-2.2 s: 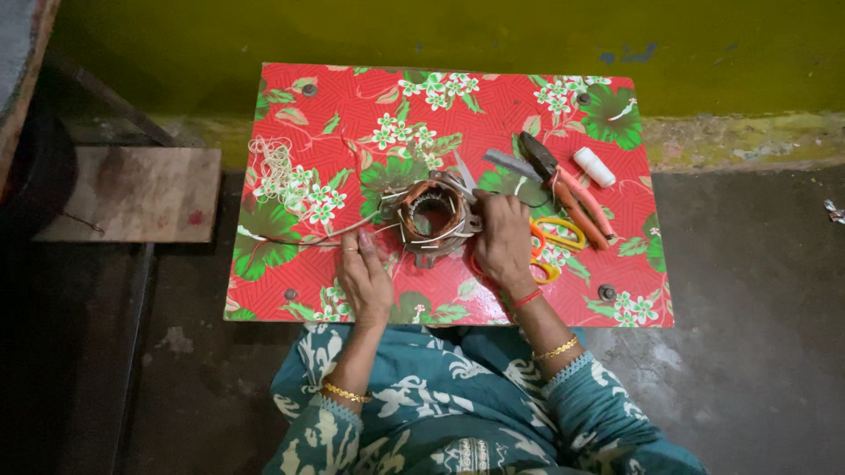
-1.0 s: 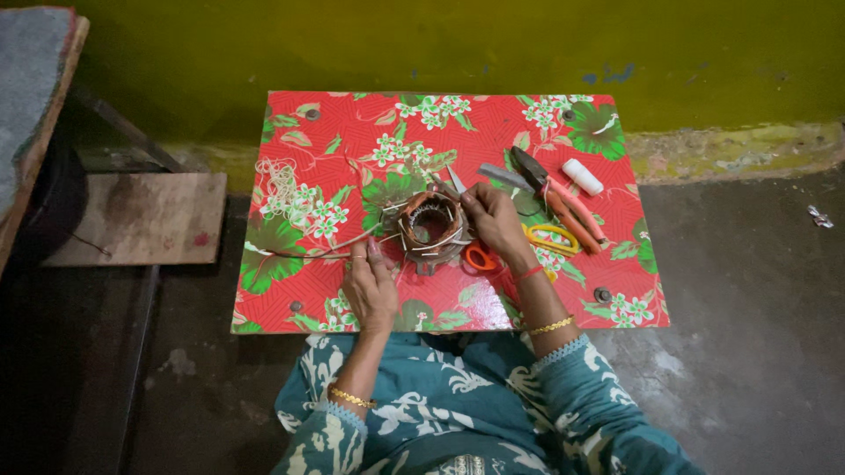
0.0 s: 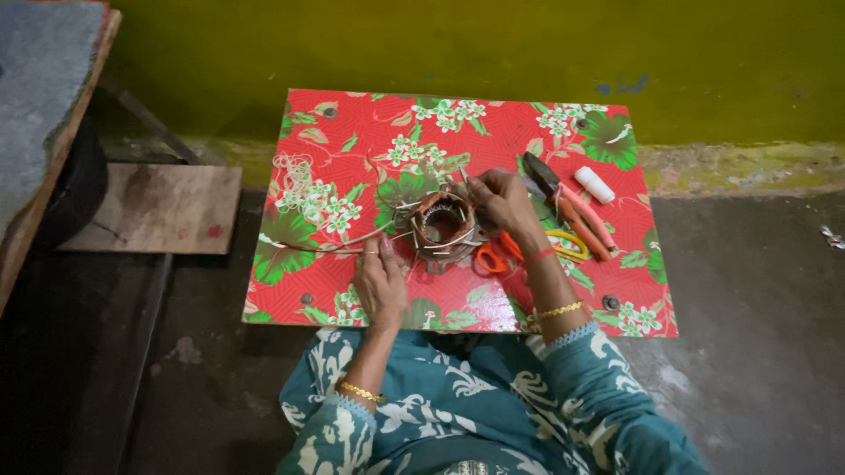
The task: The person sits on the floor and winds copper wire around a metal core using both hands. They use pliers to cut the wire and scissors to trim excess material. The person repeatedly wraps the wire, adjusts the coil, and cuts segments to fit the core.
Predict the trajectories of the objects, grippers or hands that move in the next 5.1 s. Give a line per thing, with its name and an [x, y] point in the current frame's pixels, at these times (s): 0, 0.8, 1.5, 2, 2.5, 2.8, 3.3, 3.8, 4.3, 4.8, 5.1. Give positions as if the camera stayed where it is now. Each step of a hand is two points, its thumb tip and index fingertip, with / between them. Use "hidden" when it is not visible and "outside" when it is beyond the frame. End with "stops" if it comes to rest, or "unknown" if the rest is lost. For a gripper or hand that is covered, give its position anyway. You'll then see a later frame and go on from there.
metal motor core with copper windings: [444, 223] [444, 223] [444, 223] [444, 223] [444, 223] [440, 227] [442, 226] [440, 221] [418, 203] [426, 174] [425, 167]
left hand: [386, 240]/[388, 243] [386, 242]/[388, 238] [387, 243]/[390, 241] [376, 245]/[375, 235] [431, 270]/[409, 251] [434, 262]/[413, 233] [438, 263]/[419, 227] [435, 265]/[417, 224] [416, 242]/[399, 205] [423, 213]/[408, 181] [420, 208]/[412, 178]
right hand: [472, 180]/[474, 194] [470, 196]/[462, 189] [490, 192]/[489, 185] [531, 188]/[531, 188] [520, 209]/[529, 207] [524, 205]/[528, 205] [479, 239]/[458, 218] [556, 211]/[561, 182] [555, 224]/[550, 204] [552, 223]/[549, 208] [513, 247]/[525, 218]

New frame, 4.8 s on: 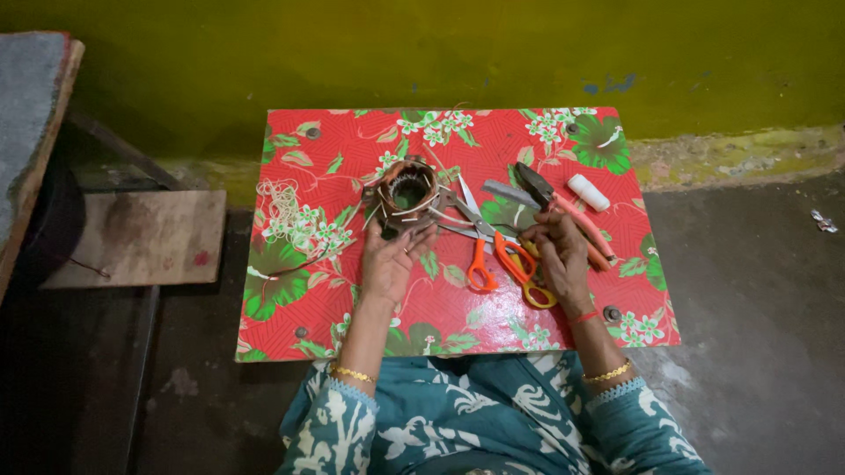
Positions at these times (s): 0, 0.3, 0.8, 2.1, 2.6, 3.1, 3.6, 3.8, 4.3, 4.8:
orange-handled scissors: [483, 236] [483, 236] [505, 236] [520, 239] [532, 211] [527, 157] [522, 181] [538, 215] stops
yellow-handled scissors: [512, 257] [512, 257] [512, 257] [512, 257] [512, 257] [512, 257] [512, 257] [512, 257] [502, 266] [494, 293]
right hand: [540, 235]/[536, 219] [501, 263]/[511, 232] [518, 247]/[524, 232] [498, 222]/[542, 210] [523, 178]/[535, 169] [530, 130]/[518, 114] [536, 141]/[528, 128] [522, 177]/[525, 172] [493, 249]/[504, 237] [486, 273]/[509, 260]

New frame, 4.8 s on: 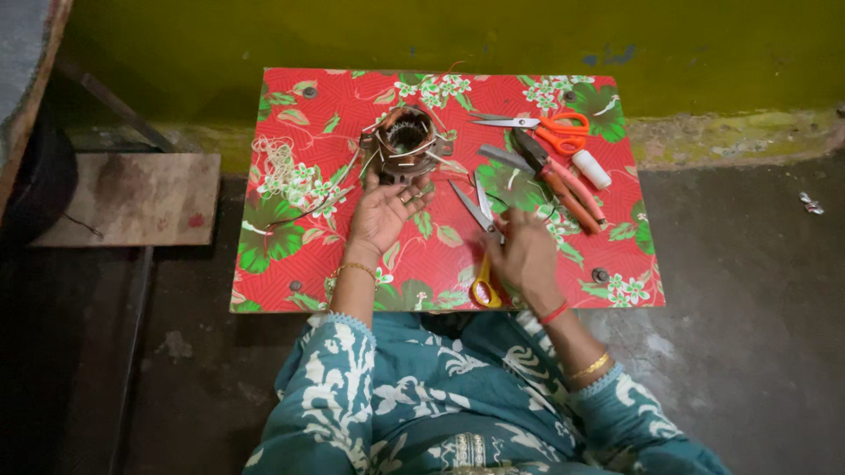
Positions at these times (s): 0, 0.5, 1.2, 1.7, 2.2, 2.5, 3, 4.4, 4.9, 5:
metal motor core with copper windings: [405, 140] [403, 142] [411, 138] [415, 144] [415, 149] [416, 153] [420, 150] stops
yellow-handled scissors: [494, 237] [530, 228] [566, 124] [550, 123] [548, 134] stops
pliers with salmon-red handles: [553, 174] [553, 174] [553, 174] [549, 167] [545, 161] [545, 171] [560, 118] [534, 126] stops
left hand: [398, 189]/[384, 149] [398, 190]/[387, 153] [401, 187]/[392, 153] [404, 191]/[391, 151] [409, 198]/[397, 152] [405, 199]/[397, 157] [405, 198]/[399, 157] [412, 208]/[409, 163] [404, 207]/[402, 163] [404, 206]/[405, 162]
right hand: [483, 236]/[506, 224] [513, 224]/[528, 208] [534, 119]/[539, 113] [533, 130]/[530, 121] [552, 194]/[565, 181] [555, 197]/[572, 192] [579, 137]/[589, 138] [508, 185]/[513, 174] [575, 180]/[574, 168] [565, 182]/[564, 172]

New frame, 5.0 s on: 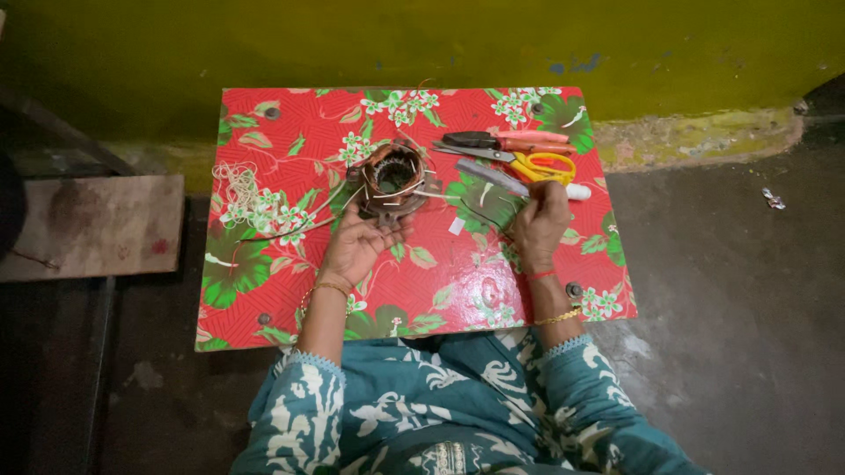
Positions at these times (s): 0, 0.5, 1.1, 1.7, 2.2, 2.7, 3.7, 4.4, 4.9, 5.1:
left hand: [376, 229]/[375, 182] [380, 229]/[376, 182] [388, 231]/[378, 183] [328, 264]/[324, 243] [329, 235]/[313, 216] [326, 238]/[324, 223] [352, 225]/[361, 218] [353, 226]/[362, 217] [356, 223]/[360, 207] [337, 218]/[325, 194]
right hand: [539, 195]/[537, 186] [504, 199]/[517, 199] [510, 196]/[522, 174] [503, 194]/[513, 183] [504, 194]/[516, 193] [503, 195]/[513, 194] [379, 258]/[381, 217] [376, 254]/[375, 222] [379, 253]/[373, 224] [389, 251]/[386, 234]

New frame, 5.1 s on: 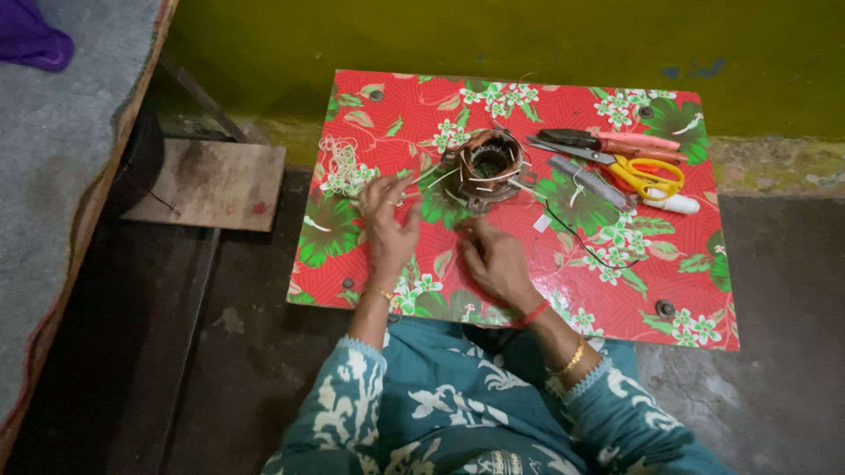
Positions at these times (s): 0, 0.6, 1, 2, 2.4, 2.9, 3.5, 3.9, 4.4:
left hand: [418, 202]/[412, 176] [422, 188]/[412, 171] [436, 175]/[433, 149] [445, 178]/[442, 156] [438, 183]/[426, 167] [477, 227]/[469, 226] stops
right hand: [463, 240]/[462, 223] [472, 239]/[469, 229] [472, 240]/[469, 231] [470, 240]/[470, 231] [491, 228]/[490, 224] [529, 205]/[540, 192] [531, 203]/[537, 199] [539, 205]/[558, 187] [561, 226]/[582, 200]

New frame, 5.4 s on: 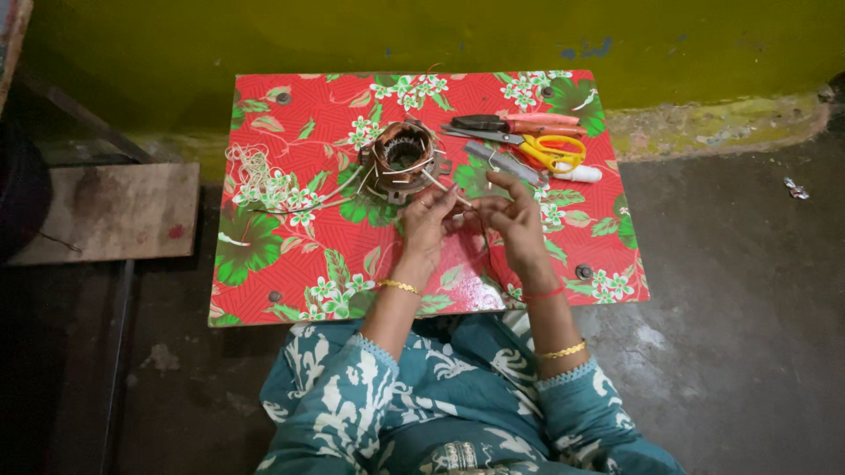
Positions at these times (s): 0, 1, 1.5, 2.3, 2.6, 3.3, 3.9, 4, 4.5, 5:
left hand: [451, 192]/[455, 198] [455, 193]/[457, 202] [464, 210]/[467, 203] [413, 191]/[428, 179] [425, 170]/[429, 173] [425, 177]/[426, 176] [426, 174]/[430, 175] [428, 176]/[431, 175] [429, 180]/[429, 177] [429, 185]/[430, 180]
right hand: [486, 215]/[488, 175] [484, 214]/[485, 192] [444, 183]/[452, 180] [443, 185]/[449, 183] [444, 186]/[449, 183] [443, 187]/[453, 187] [477, 206]/[483, 206] [476, 206]/[481, 204] [455, 197]/[445, 177] [444, 198]/[439, 184]

